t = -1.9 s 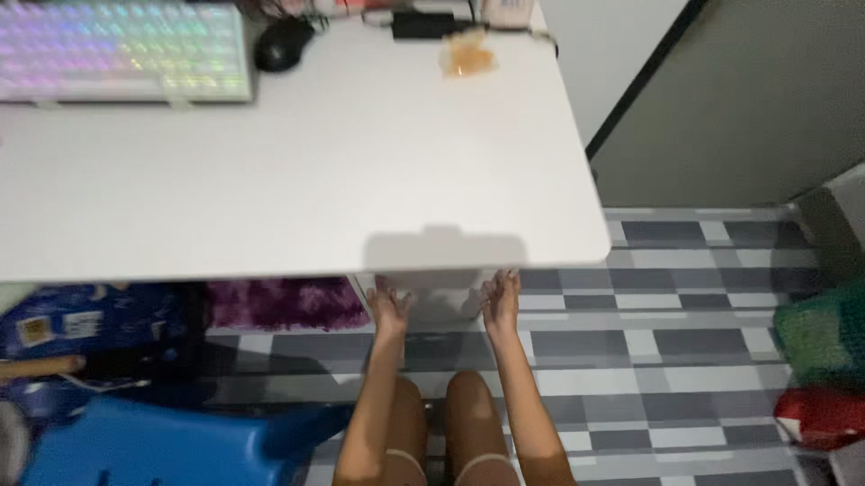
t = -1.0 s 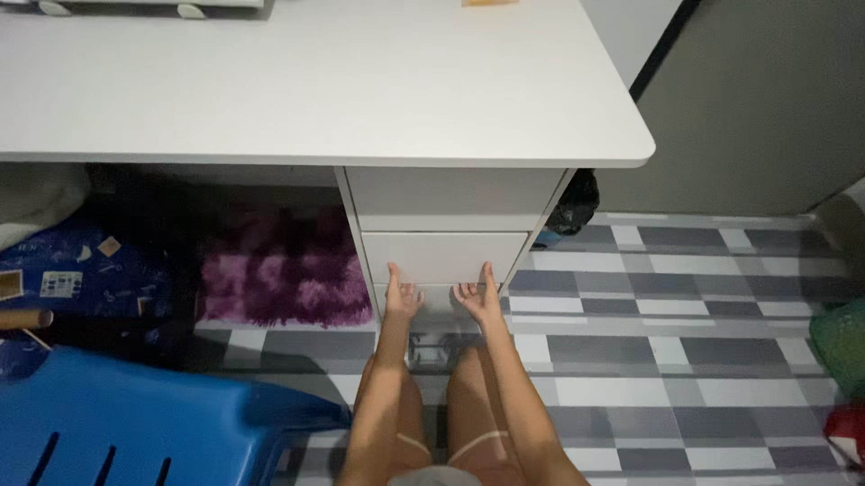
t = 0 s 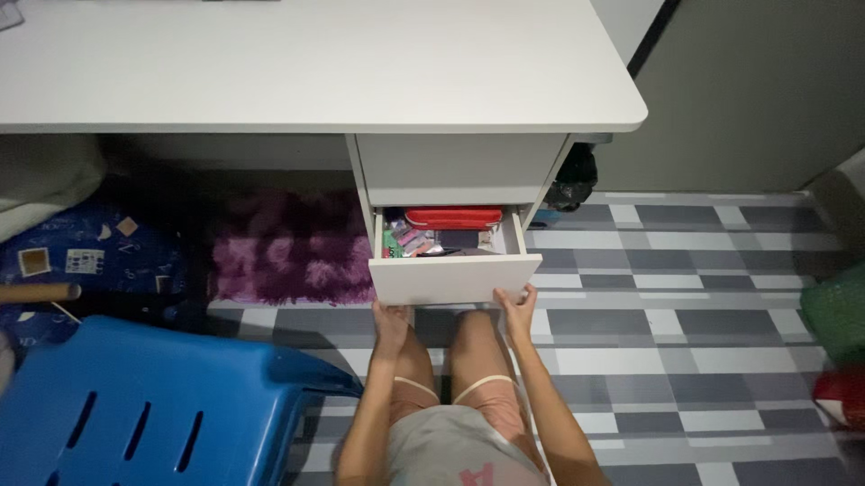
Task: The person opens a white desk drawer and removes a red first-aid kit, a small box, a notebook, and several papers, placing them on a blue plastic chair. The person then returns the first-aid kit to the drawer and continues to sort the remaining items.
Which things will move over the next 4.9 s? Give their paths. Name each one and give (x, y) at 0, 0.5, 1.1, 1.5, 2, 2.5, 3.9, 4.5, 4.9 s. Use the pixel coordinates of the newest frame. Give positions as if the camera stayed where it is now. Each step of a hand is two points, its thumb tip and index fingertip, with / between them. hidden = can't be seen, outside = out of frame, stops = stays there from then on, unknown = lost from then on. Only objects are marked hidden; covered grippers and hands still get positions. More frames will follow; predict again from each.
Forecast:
white desk drawer: (451, 257) (448, 257) (446, 264) (452, 284) (453, 289) (452, 295) (449, 292) stops
left hand: (371, 285)/(390, 282) (360, 269)/(366, 268) (394, 297)/(374, 288) (395, 339)/(376, 331) (395, 343)/(375, 334) (394, 346)/(372, 336) (380, 347)/(372, 341) (362, 344)/(358, 342) (341, 449)/(339, 439)
right hand: (497, 286)/(523, 277) (504, 274)/(529, 258) (496, 298)/(529, 282) (505, 331)/(531, 319) (509, 342)/(536, 334) (507, 344)/(538, 333) (503, 348)/(530, 334) (510, 347)/(529, 331) (317, 378)/(313, 346)

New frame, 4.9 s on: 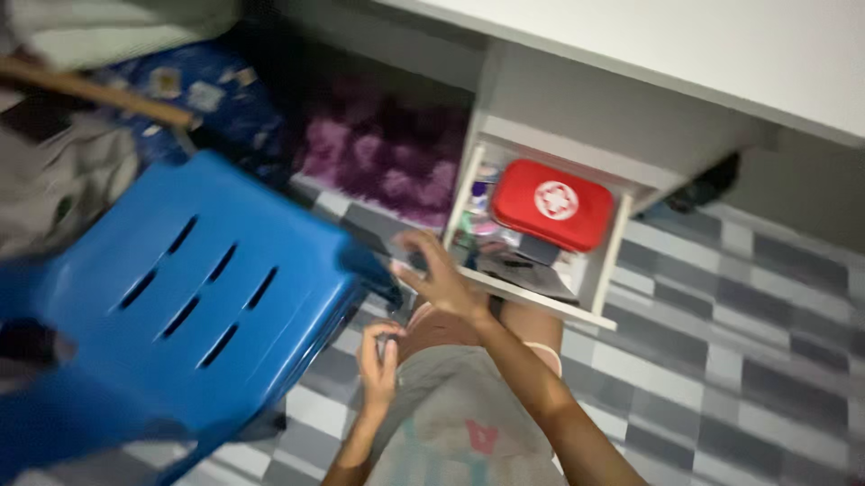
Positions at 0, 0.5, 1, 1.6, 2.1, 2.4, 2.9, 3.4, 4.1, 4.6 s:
blue plastic chair: (203, 290) (182, 294) (238, 264) (261, 250) (292, 233) (292, 234) (293, 242) stops
red first-aid kit: (553, 204) (553, 204) (553, 204) (553, 204) (553, 204) (553, 204) (553, 204) (561, 210) (332, 215) (222, 183)
left hand: (394, 342)/(394, 332) (264, 394)/(218, 433) (282, 378)/(235, 392) (193, 371)/(184, 351) (194, 335)/(203, 319) (184, 331)/(194, 317) (444, 283)/(442, 261) (525, 196)/(505, 192) (296, 247)/(256, 235) (248, 244)/(210, 222)
right hand: (395, 272)/(400, 241) (337, 238)/(343, 233) (391, 255)/(404, 242) (370, 329)/(376, 309) (380, 340)/(376, 323) (374, 342)/(373, 323) (550, 257)/(557, 249) (598, 229)/(612, 225) (375, 189)/(386, 167) (325, 197)/(317, 173)

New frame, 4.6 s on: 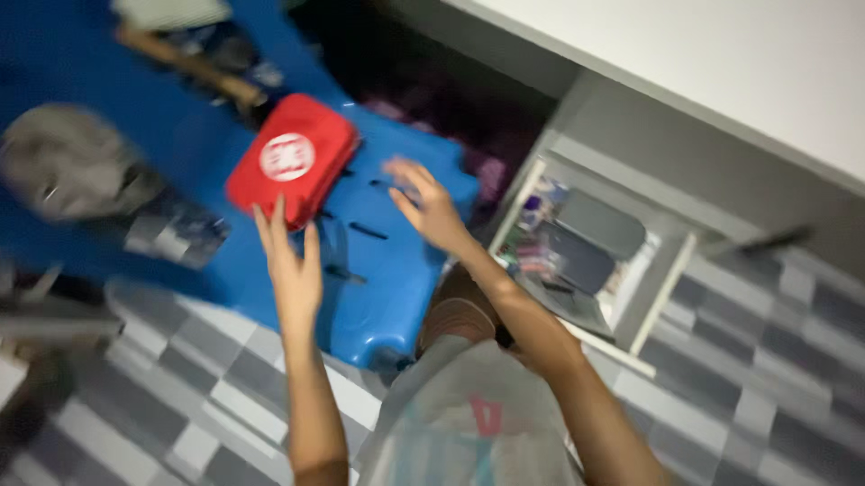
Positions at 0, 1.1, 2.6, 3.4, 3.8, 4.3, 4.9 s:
gray glasses case: (600, 224) (637, 251) (374, 201) (376, 194) hidden hidden hidden
dark navy case: (576, 259) (576, 259) (569, 267) (438, 238) (358, 198) (375, 201) (378, 204)
clear box of pink nails: (535, 252) (535, 252) (535, 252) (535, 252) (535, 252) (536, 272) (564, 228)
left hand: (312, 231)/(280, 202) (593, 238)/(585, 217) (369, 244)/(339, 219) (414, 231)/(395, 208) (332, 214)/(303, 209) (378, 243)/(332, 209) (446, 256)/(438, 222)
right hand: (392, 196)/(389, 170) (663, 259)/(675, 261) (573, 308)/(589, 251) (456, 236)/(460, 189) (472, 219)/(472, 202) (527, 270)/(535, 252) (572, 233)/(573, 213)

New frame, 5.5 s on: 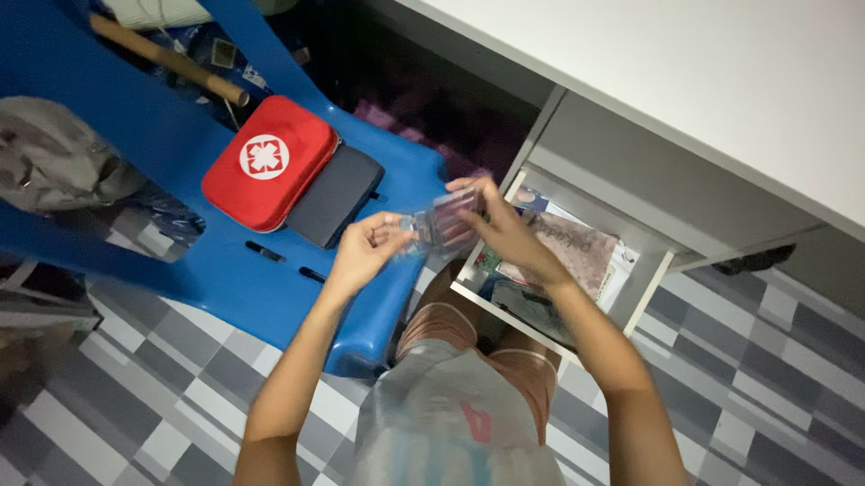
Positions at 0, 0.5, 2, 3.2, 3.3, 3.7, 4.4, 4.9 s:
clear box of pink nails: (446, 223) (394, 208) (359, 177) hidden hidden hidden hidden hidden
clear box of blue nails: hidden hidden (517, 292) (338, 176) (340, 177) (342, 179) (339, 188) (339, 188)
gray mesh zipper pouch: (530, 308) (530, 308) (530, 308) (504, 197) (502, 198) (500, 199) (417, 240) (398, 242)
left hand: (408, 235)/(412, 222) (387, 226)/(379, 199) (366, 205)/(359, 172) (322, 185)/(297, 157) (345, 207)/(299, 162) (362, 219)/(321, 176) (391, 218)/(389, 188) (376, 255)/(383, 231)
right hand: (464, 214)/(458, 196) (398, 202)/(410, 170) (537, 309)/(538, 304) (520, 181)/(492, 174) (513, 181)/(490, 175) (503, 183)/(477, 180) (424, 222)/(406, 211) (404, 208)/(406, 199)

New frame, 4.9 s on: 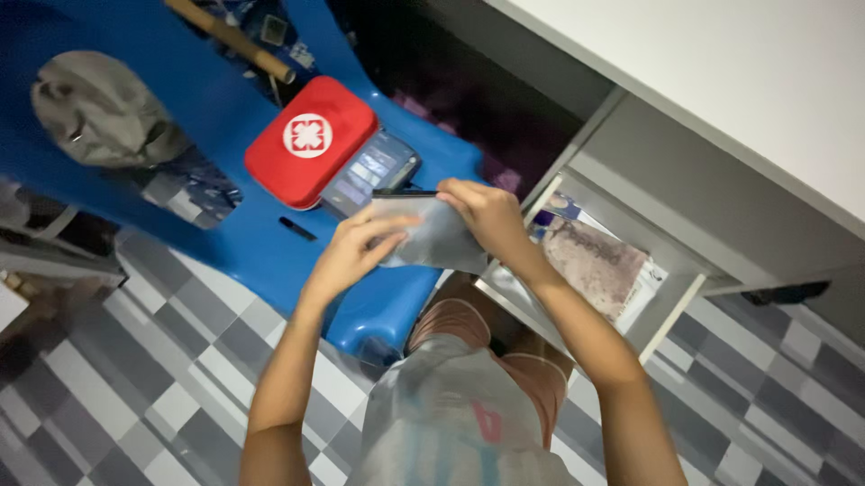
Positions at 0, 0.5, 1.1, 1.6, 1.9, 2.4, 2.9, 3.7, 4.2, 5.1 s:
gray mesh zipper pouch: (427, 231) (237, 131) (233, 113) (222, 116) stops
small green packet: (514, 261) (514, 261) (514, 261) (515, 260) (530, 232) (436, 188) (425, 187) (407, 186) stops
small photo card: (562, 207) (562, 207) (562, 207) (562, 207) (562, 207) (563, 207) (563, 206) (378, 153) stops
purple keychain: (543, 219) (543, 219) (543, 219) (543, 219) (543, 219) (543, 219) (543, 219) (541, 212) (554, 211) (405, 224)
left hand: (404, 241)/(414, 218) (221, 170)/(188, 146) (265, 168)/(238, 138) (484, 246)/(492, 235) (495, 256)/(493, 198) (437, 205)/(422, 171) (442, 202)/(436, 162) (380, 172)/(378, 160) (410, 172)/(402, 163) (375, 217)/(382, 208)
right hand: (438, 198)/(441, 188) (468, 182)/(467, 167) (569, 228)/(566, 225) (513, 268)/(522, 243) (540, 234)/(545, 233) (554, 216)/(555, 202) (565, 222)/(564, 208) (552, 223)/(550, 215) (547, 213)/(553, 205) (520, 200)/(502, 189)

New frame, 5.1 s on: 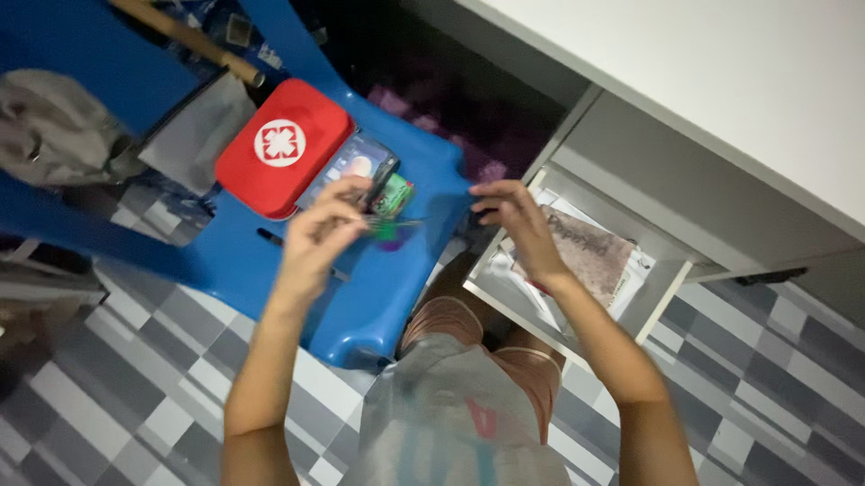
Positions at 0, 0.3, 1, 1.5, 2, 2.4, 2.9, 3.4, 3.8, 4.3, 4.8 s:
purple keychain: (389, 236) (245, 260) (301, 228) (292, 233) stops
mottled beige notebook: (585, 255) (585, 255) (569, 257) (566, 253) (558, 242) (557, 253) (391, 243) (265, 137) (293, 136) (302, 144) (302, 144)
red and white leaflet: hidden hidden hidden hidden (527, 315) (527, 315) (527, 315) (527, 315) (574, 280) (572, 282) (546, 265)
left hand: (357, 233)/(364, 223) (242, 224)/(243, 202) (323, 246)/(318, 224) (397, 260)/(396, 250) (418, 305)/(420, 295) (431, 289)/(434, 266) (366, 253)/(375, 235) (254, 176)/(202, 165) (285, 186)/(209, 156) (376, 216)/(378, 186) (386, 230)/(397, 215)
right hand: (504, 204)/(486, 192) (506, 206)/(495, 193) (540, 295)/(554, 227) (543, 298)/(552, 226) (554, 296)/(565, 231) (556, 303)/(566, 239) (416, 309)/(395, 245) (526, 231)/(528, 206) (548, 279)/(571, 220) (560, 285)/(581, 252) (535, 262)/(566, 240)

